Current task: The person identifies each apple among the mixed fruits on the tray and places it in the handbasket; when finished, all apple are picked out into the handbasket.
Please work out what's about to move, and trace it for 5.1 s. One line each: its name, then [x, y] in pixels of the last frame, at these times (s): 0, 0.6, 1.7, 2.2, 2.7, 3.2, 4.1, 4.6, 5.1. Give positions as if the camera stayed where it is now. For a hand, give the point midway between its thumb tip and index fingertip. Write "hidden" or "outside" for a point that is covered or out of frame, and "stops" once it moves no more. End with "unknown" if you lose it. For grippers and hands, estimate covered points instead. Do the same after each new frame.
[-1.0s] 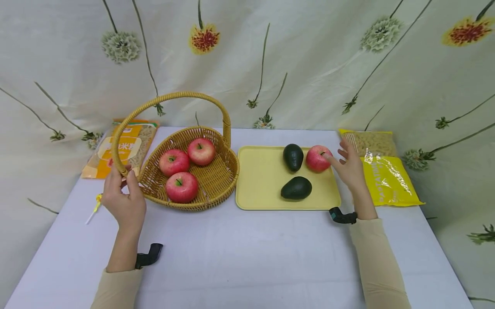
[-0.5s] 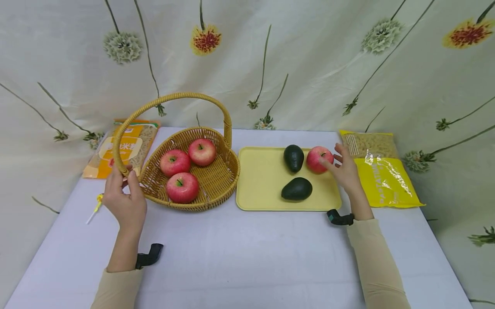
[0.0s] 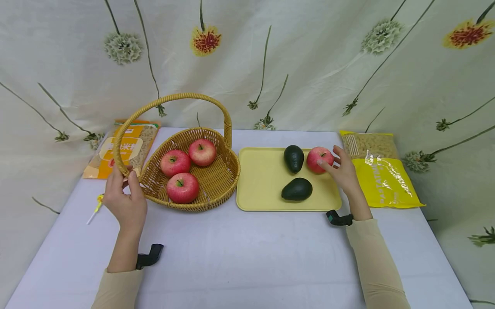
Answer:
red apple: [319, 160] [319, 160] [319, 160] [327, 154] [322, 159] [286, 163] [210, 170] stops

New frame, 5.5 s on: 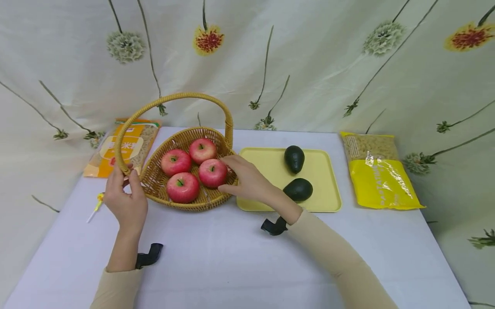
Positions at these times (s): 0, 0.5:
right hand: [211, 173] [279, 177]

